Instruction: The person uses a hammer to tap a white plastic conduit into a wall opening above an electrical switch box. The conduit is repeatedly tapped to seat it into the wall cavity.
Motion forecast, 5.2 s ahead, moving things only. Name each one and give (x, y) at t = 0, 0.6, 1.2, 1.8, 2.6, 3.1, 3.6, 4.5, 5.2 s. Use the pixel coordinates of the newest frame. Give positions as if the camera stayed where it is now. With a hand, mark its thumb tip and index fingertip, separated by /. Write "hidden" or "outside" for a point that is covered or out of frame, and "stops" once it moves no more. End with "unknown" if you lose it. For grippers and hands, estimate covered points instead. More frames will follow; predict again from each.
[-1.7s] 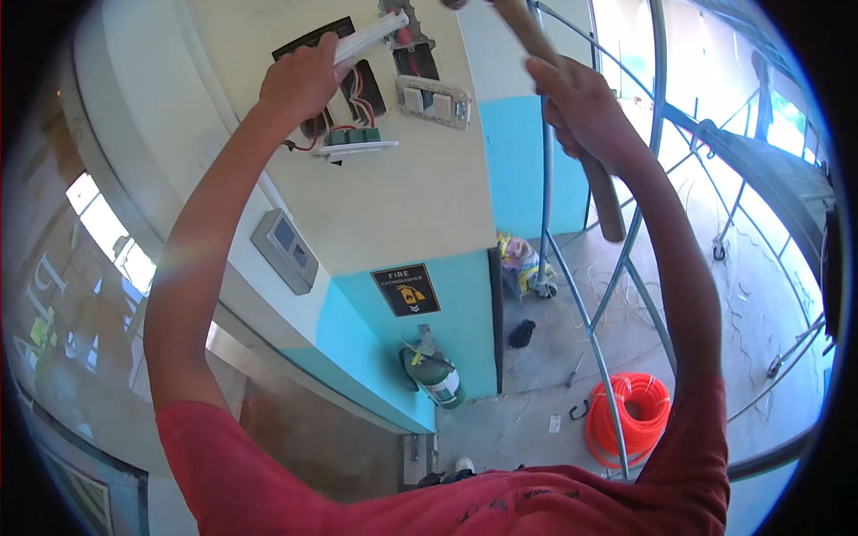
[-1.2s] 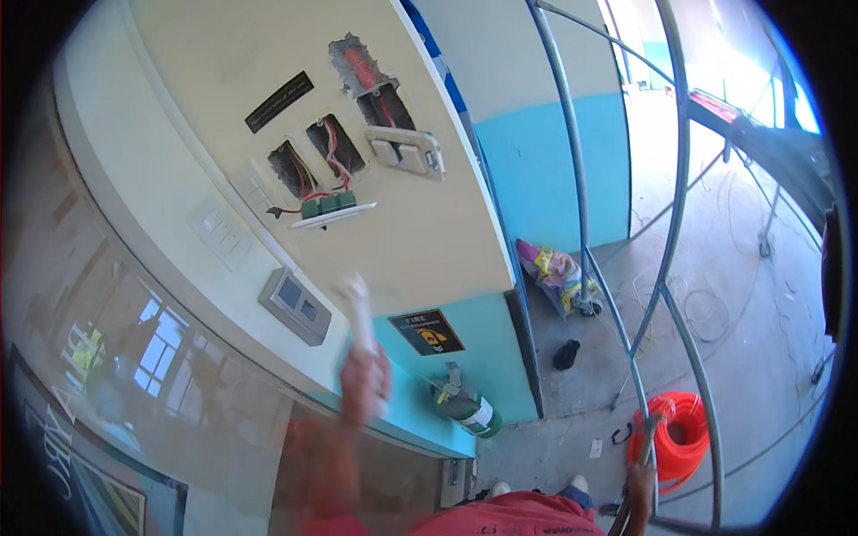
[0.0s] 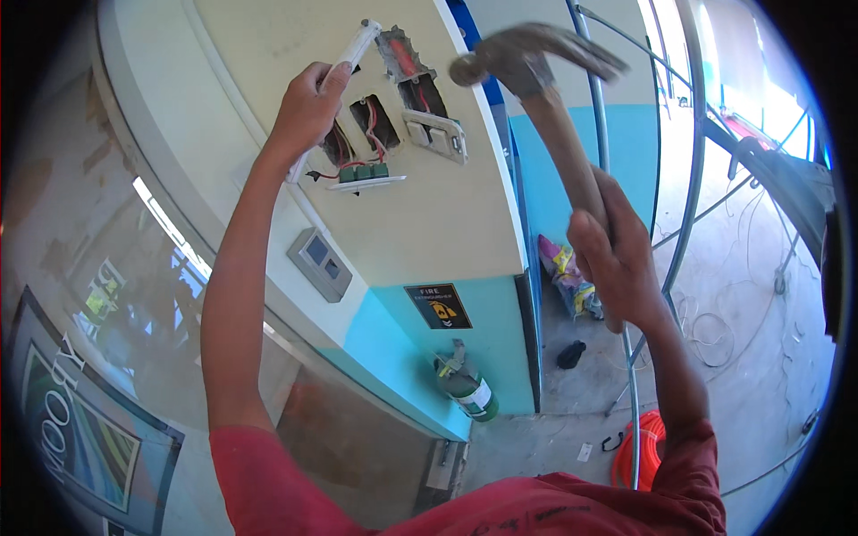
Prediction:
claw hammer with wooden handle: (563, 150) (483, 75) (524, 47) (548, 77) (515, 79) (538, 57) (519, 66) (541, 87) (540, 47)
white plastic conduit with nail: (330, 87) (342, 78) (338, 81) (339, 83) (352, 87) (355, 83) (362, 81) (351, 89) (346, 92)
left hand: (348, 70)/(339, 89) (361, 77)/(344, 81) (363, 67)/(347, 91) (364, 76)/(343, 97) (368, 82)/(344, 90) (373, 85)/(345, 85) (372, 87)/(344, 86) (363, 85)/(338, 94) (363, 90)/(336, 94)
right hand: (574, 213)/(576, 171) (460, 73)/(477, 71) (463, 30)/(495, 54) outside/(494, 35) (461, 61)/(491, 87) (473, 50)/(498, 53) (483, 71)/(495, 81) (506, 80)/(532, 112) (495, 35)/(510, 56)

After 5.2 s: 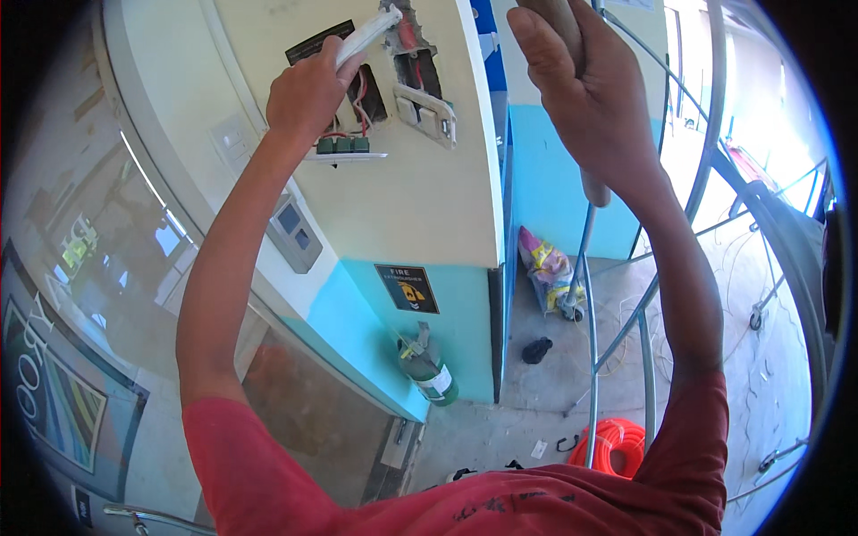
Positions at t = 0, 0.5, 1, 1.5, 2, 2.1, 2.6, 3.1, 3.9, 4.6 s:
claw hammer with wooden handle: (563, 38) (586, 70) (599, 90) (611, 367) (535, 434) (531, 449) (553, 477) (560, 478) (534, 347) (232, 0)
white plastic conduit with nail: (343, 55) (350, 48) (356, 47) (314, 64) (495, 357) (488, 339) (463, 238) (370, 172) (450, 80) (453, 64)
left hand: (361, 55)/(333, 55) (365, 52)/(339, 48) (372, 50)/(354, 41) (338, 78)/(327, 79) (481, 352)/(493, 329) (468, 311)/(478, 300) (460, 223)/(468, 247) (363, 194)/(366, 168) (453, 87)/(444, 62) (458, 71)/(470, 83)
right hand: (514, 14)/(527, 41) outside (557, 83)/(573, 114) (592, 377)/(588, 391) (518, 430)/(520, 439) (513, 446)/(515, 454) (535, 474)/(532, 484) (550, 474)/(549, 480) (492, 377)/(518, 349) (295, 113)/(362, 97)

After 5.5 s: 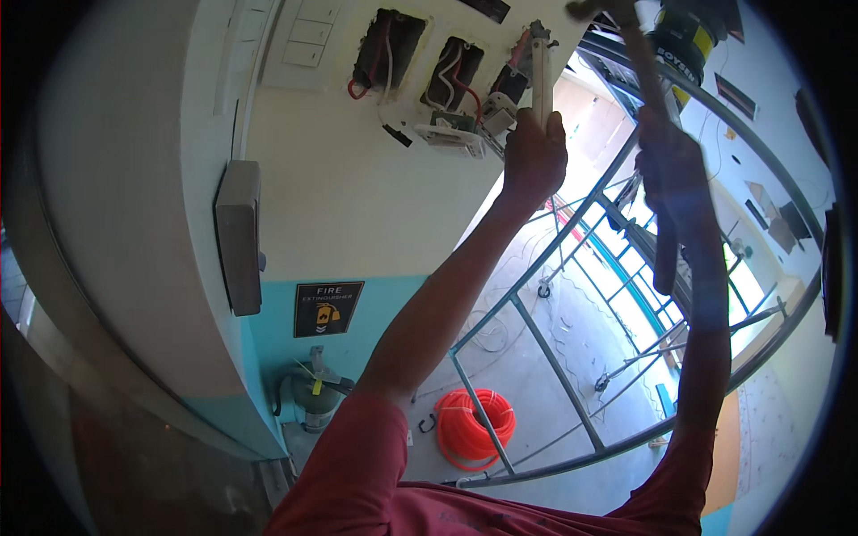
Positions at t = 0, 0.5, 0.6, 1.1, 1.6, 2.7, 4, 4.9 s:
claw hammer with wooden handle: (653, 107) (674, 124) (727, 117) (658, 174) (678, 256) (658, 159) (661, 151) (640, 185)
white plastic conduit with nail: (542, 105) (545, 105) (540, 105) (522, 101) (525, 113) (495, 91) (498, 83) (495, 38)
left hand: (559, 117)/(542, 127) (559, 115)/(542, 128) (559, 117)/(543, 130) (538, 117)/(516, 125) (567, 95)/(535, 110) (525, 83)/(500, 96) (526, 81)/(503, 97) (533, 33)/(498, 53)
right hand: (648, 115)/(646, 145) (663, 120)/(658, 150) (703, 118)/(692, 133) (648, 167)/(638, 194) (677, 270)/(656, 268) (639, 54)/(629, 72) (630, 11)/(629, 46) (635, 192)/(631, 196)

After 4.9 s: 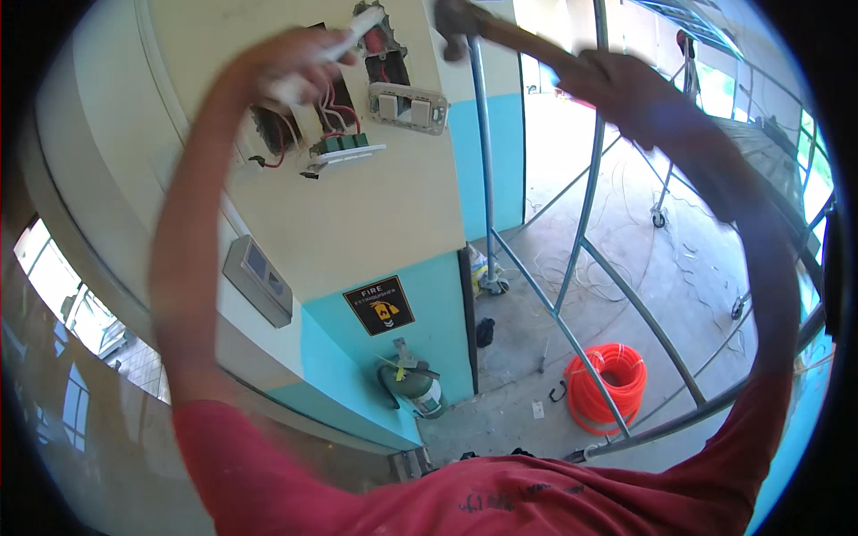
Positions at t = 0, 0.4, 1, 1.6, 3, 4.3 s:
claw hammer with wooden handle: (570, 70) (607, 308) (593, 298) (588, 77) (555, 57) hidden
white plastic conduit with nail: (326, 56) (320, 65) (332, 70) (357, 69) (351, 72) (420, 445)
left hand: (345, 26)/(346, 59) (339, 48)/(325, 59) (354, 50)/(351, 72) (372, 52)/(357, 73) (366, 58)/(361, 82) (428, 434)/(417, 435)
right hand: (558, 83)/(576, 88) (604, 317)/(605, 328) (596, 309)/(593, 321) outside (483, 7)/(515, 33) (583, 429)/(586, 434)

